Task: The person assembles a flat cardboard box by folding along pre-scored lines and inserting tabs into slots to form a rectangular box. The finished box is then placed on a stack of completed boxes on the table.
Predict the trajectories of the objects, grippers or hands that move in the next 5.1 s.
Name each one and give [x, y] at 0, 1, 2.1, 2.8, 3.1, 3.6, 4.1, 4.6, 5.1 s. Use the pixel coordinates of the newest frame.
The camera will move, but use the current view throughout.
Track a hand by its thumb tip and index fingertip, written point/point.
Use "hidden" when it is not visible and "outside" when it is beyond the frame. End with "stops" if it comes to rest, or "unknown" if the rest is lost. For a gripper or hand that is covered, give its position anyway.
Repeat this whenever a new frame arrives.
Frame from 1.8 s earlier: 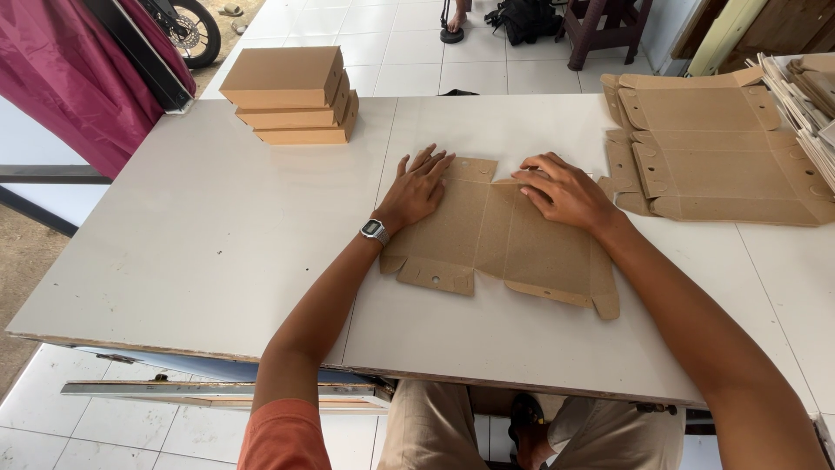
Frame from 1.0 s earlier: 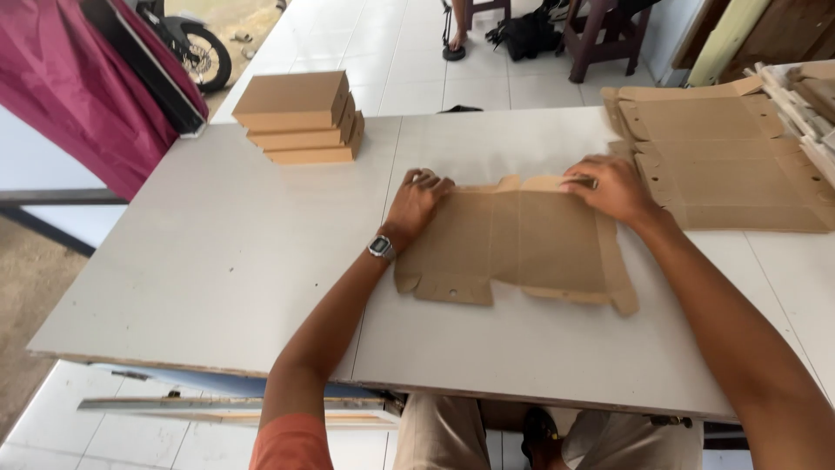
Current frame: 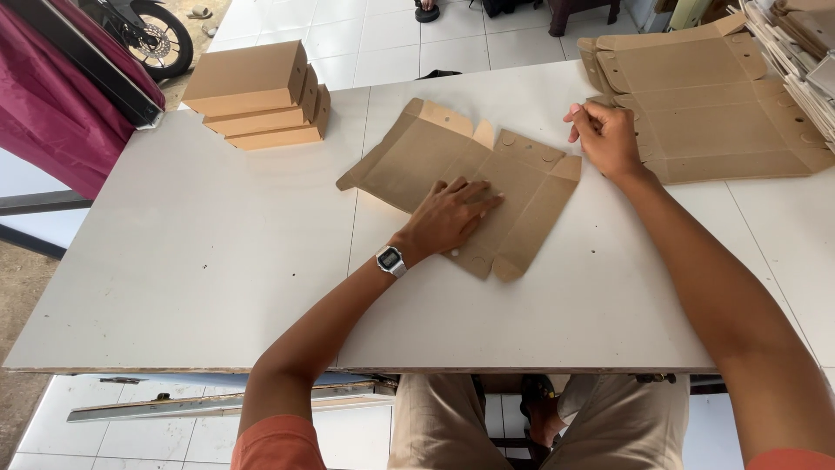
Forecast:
brown cardboard box blank: [470, 183] [490, 222] [497, 234] [500, 236] [481, 234] [400, 172] [467, 225] stops
left hand: [479, 213]/[499, 199] [408, 159]/[369, 152] [423, 158]/[426, 140] [433, 164]/[433, 170] [460, 143]/[460, 132] [516, 155]/[501, 152] [529, 126]/[526, 147] [531, 133]/[520, 140] [523, 135]/[518, 140]
right hand: [575, 108]/[567, 121] [525, 146]/[536, 133] [543, 161]/[526, 119] [533, 125]/[530, 141] [534, 123]/[525, 137] [520, 138]/[515, 136] [534, 131]/[527, 112] [540, 125]/[527, 116] [546, 132]/[549, 137]

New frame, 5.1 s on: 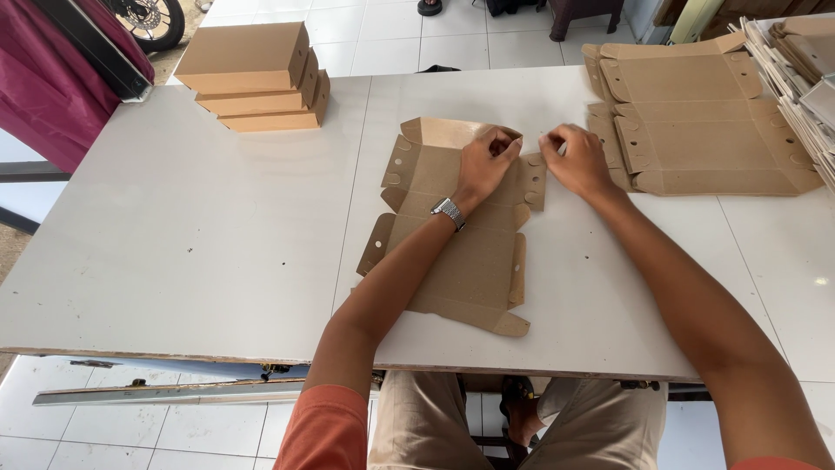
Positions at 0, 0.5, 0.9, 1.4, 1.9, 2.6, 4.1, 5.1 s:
left hand: [522, 140]/[516, 145] [524, 150]/[521, 151] [521, 140]/[522, 146] [522, 141]/[517, 144] [515, 144]/[511, 141] [521, 140]/[513, 143] [507, 138]/[512, 131] [531, 167]/[529, 153]
right hand: [543, 139]/[546, 144] [529, 149]/[531, 137] [527, 146]/[528, 132] [526, 148]/[525, 135] [524, 148]/[525, 137] [525, 146]/[524, 133] [527, 142]/[522, 136] [538, 121]/[526, 132]

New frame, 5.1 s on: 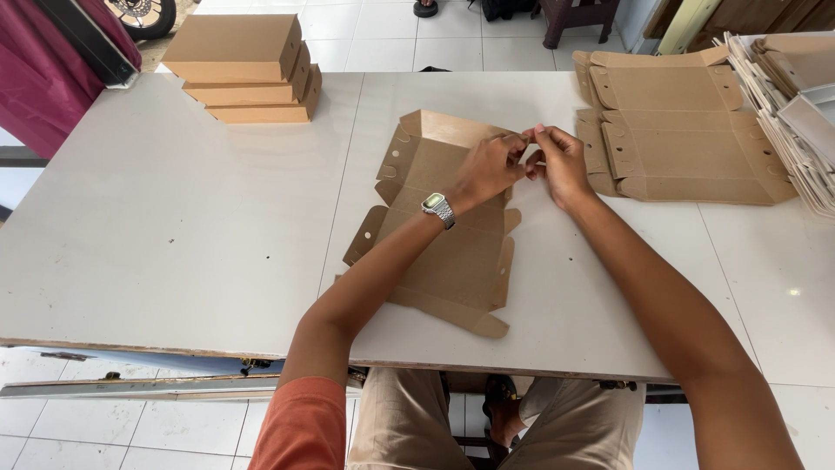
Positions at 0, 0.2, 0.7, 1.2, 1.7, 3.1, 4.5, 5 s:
brown cardboard box blank: [441, 219] [429, 207] [445, 176] [444, 171] [448, 157] [441, 134] [437, 136] [433, 136]
left hand: [528, 169]/[526, 155] [514, 178]/[528, 172] [508, 257]/[511, 240] [499, 234]/[512, 178] [548, 201]/[508, 190] [510, 154]/[502, 154] [509, 156]/[496, 164] [507, 157]/[492, 172]
right hand: [536, 123]/[524, 134] [557, 117]/[534, 138] [535, 131]/[536, 124] [542, 134]/[536, 134] [529, 154]/[528, 151] [523, 153]/[522, 139] [518, 156]/[516, 144] [514, 161]/[515, 150]

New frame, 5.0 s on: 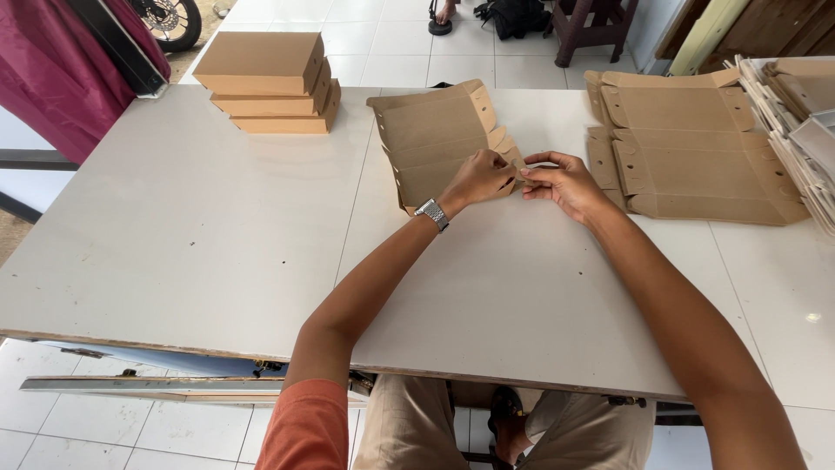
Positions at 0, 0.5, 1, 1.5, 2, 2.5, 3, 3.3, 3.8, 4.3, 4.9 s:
left hand: [517, 169]/[502, 184] [517, 170]/[508, 178] [512, 169]/[508, 173] [513, 177]/[512, 171] [513, 179]/[513, 171] [514, 177]/[515, 166] [515, 178]/[516, 168] [509, 178]/[512, 173] [513, 179]/[515, 172] [514, 181]/[516, 176] [510, 177]/[525, 170]
right hand: [524, 173]/[525, 162] [521, 172]/[525, 161] [524, 170]/[525, 158] [524, 169]/[528, 161] [524, 170]/[528, 161] [527, 167]/[527, 161] [526, 165]/[527, 163] [522, 167]/[525, 167] [533, 168]/[532, 170] [526, 171]/[524, 172] [522, 156]/[522, 174]

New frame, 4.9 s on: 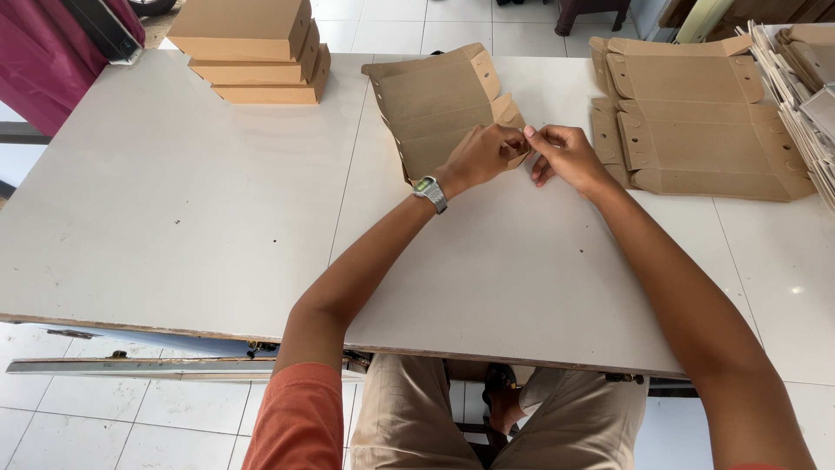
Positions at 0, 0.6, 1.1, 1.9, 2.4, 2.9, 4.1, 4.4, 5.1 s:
brown cardboard box blank: [444, 115] [476, 130] [496, 126] [496, 116] [500, 111] [496, 111] [479, 110] stops
left hand: [512, 151]/[527, 144] [443, 148]/[406, 151] [438, 127]/[436, 109] [448, 93]/[444, 107] [441, 107]/[428, 91] [454, 128]/[441, 121] [502, 89]/[522, 87] [492, 98]/[518, 94] [503, 106]/[517, 108]
right hand: [525, 129]/[523, 149] [556, 127]/[560, 164] [544, 129]/[558, 115] [552, 117]/[546, 113] [544, 127]/[594, 101] [527, 136]/[535, 113] [539, 93]/[539, 75] [551, 83]/[548, 92] [548, 85]/[548, 97]

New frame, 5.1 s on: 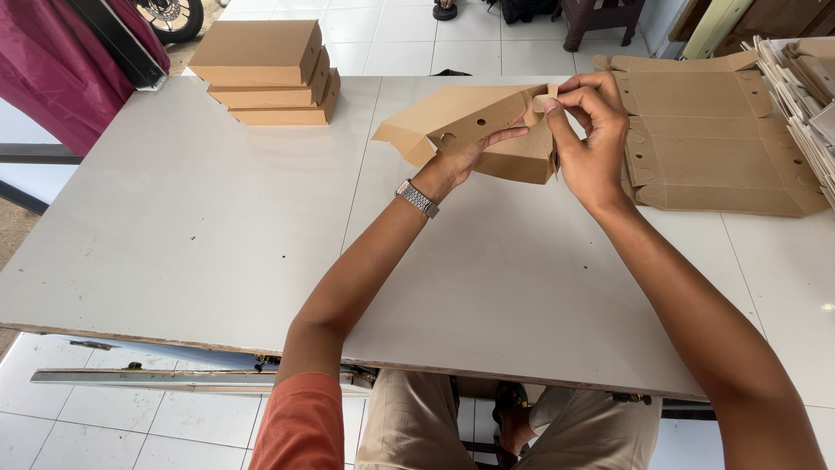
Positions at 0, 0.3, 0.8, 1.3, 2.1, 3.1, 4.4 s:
brown cardboard box blank: [483, 131] [483, 130] [484, 131] [488, 134] [503, 136] [518, 119] [459, 161]
left hand: [509, 121]/[523, 123] [493, 126]/[522, 103] [488, 132]/[521, 97] [487, 160]/[520, 102] [527, 112]/[538, 120] [517, 89]/[545, 84] [526, 181]/[511, 168]
right hand: [551, 101]/[551, 112] [554, 95]/[549, 108] [546, 100]/[549, 112] [534, 115]/[549, 95] [550, 109]/[541, 121] [611, 87]/[540, 78] [517, 164]/[522, 162]

